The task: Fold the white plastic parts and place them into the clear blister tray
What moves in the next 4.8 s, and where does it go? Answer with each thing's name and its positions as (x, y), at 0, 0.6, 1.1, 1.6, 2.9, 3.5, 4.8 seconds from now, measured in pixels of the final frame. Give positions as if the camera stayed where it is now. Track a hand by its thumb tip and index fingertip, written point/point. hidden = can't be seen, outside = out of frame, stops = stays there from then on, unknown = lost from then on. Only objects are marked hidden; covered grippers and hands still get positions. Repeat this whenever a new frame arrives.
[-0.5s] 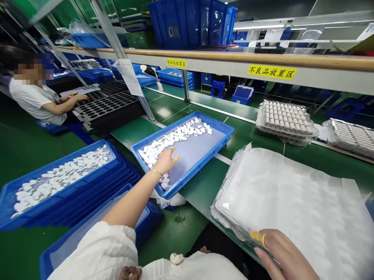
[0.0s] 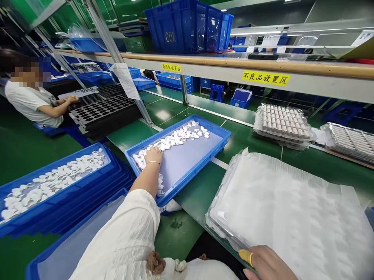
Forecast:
white plastic part: hidden (161, 151) (166, 155) (216, 198) outside outside outside
white plastic part: hidden hidden (163, 160) (209, 203) outside outside hidden
left hand: (162, 152)/(158, 149) (159, 142)/(161, 144) (161, 146)/(165, 148) (217, 189)/(218, 181) outside outside outside

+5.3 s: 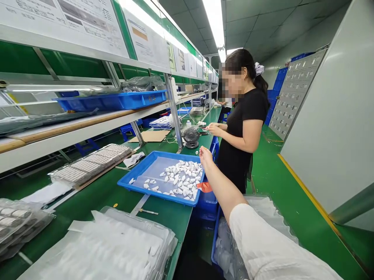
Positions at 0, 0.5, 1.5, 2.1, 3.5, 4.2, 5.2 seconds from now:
right hand: (204, 144)/(202, 145) (185, 168)/(184, 174) outside outside outside unknown

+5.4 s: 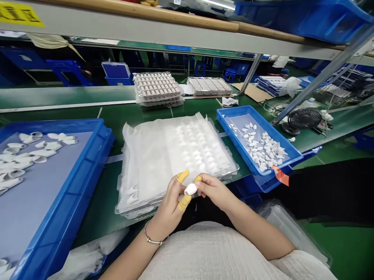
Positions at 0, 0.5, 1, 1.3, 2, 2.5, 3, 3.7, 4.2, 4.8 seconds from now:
white plastic part: (191, 189) (207, 192) (210, 190) (206, 185) (209, 192) (207, 192) (208, 187) (206, 186) (208, 185) (210, 190)
left hand: (187, 194)/(188, 175) (202, 196)/(204, 190) (203, 195)/(206, 187) (203, 189)/(205, 190) (204, 197)/(204, 196) (202, 196)/(203, 196) (204, 194)/(204, 183) (205, 182)/(206, 189) (206, 192)/(207, 184) (204, 198)/(208, 191)
right hand: (193, 182)/(197, 189) (204, 186)/(212, 191) (212, 180)/(215, 191) (211, 185)/(209, 191) (211, 175)/(215, 187) (206, 185)/(213, 192) (211, 181)/(212, 190) (212, 190)/(210, 195) (210, 193)/(210, 188) (214, 174)/(214, 188)

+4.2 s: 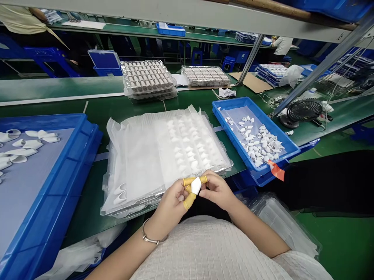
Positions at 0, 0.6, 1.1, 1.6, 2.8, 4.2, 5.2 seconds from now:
white plastic part: (196, 185) (198, 191) (199, 191) (150, 178) (119, 181) stops
white plastic part: (181, 198) (183, 201) (183, 203) hidden hidden (190, 194) (202, 192)
left hand: (195, 193)/(196, 184) (193, 198)/(198, 191) (194, 197)/(198, 190) (115, 186)/(108, 183) (84, 195)/(77, 187) (187, 198)/(189, 192) (200, 196)/(201, 191)
right hand: (198, 194)/(199, 188) (204, 174)/(204, 188) (200, 180)/(204, 188) (153, 178)/(156, 184) (120, 184)/(126, 184) (184, 189)/(196, 192) (212, 174)/(211, 185)

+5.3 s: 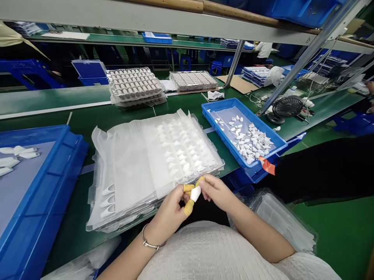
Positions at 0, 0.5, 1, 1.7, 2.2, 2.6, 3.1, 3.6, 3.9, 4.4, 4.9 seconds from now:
white plastic part: (195, 194) (197, 185) (196, 186) (201, 185) (203, 192) (203, 190) (201, 188) (201, 188) (202, 191) (202, 190) (201, 187)
left hand: (193, 199)/(195, 193) (198, 190)/(199, 187) (200, 188)/(202, 179) (201, 191)/(205, 185) (202, 198)/(202, 191) (200, 197)/(200, 191) (197, 195)/(199, 185) (199, 195)/(201, 187) (198, 199)/(201, 193) (199, 197)/(202, 186) (202, 192)/(202, 188)
right hand: (199, 180)/(202, 190) (204, 184)/(202, 186) (200, 184)/(202, 192) (208, 187)/(205, 189) (201, 184)/(210, 190) (209, 177)/(209, 184) (205, 180)/(206, 190) (201, 192)/(208, 189) (204, 177)/(210, 188) (204, 182)/(207, 189) (207, 185)/(205, 187)

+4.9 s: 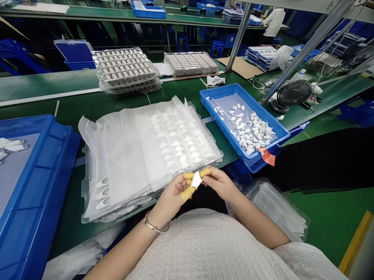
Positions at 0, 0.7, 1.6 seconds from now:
left hand: (197, 186)/(198, 181) (195, 193)/(197, 189) (191, 193)/(192, 194)

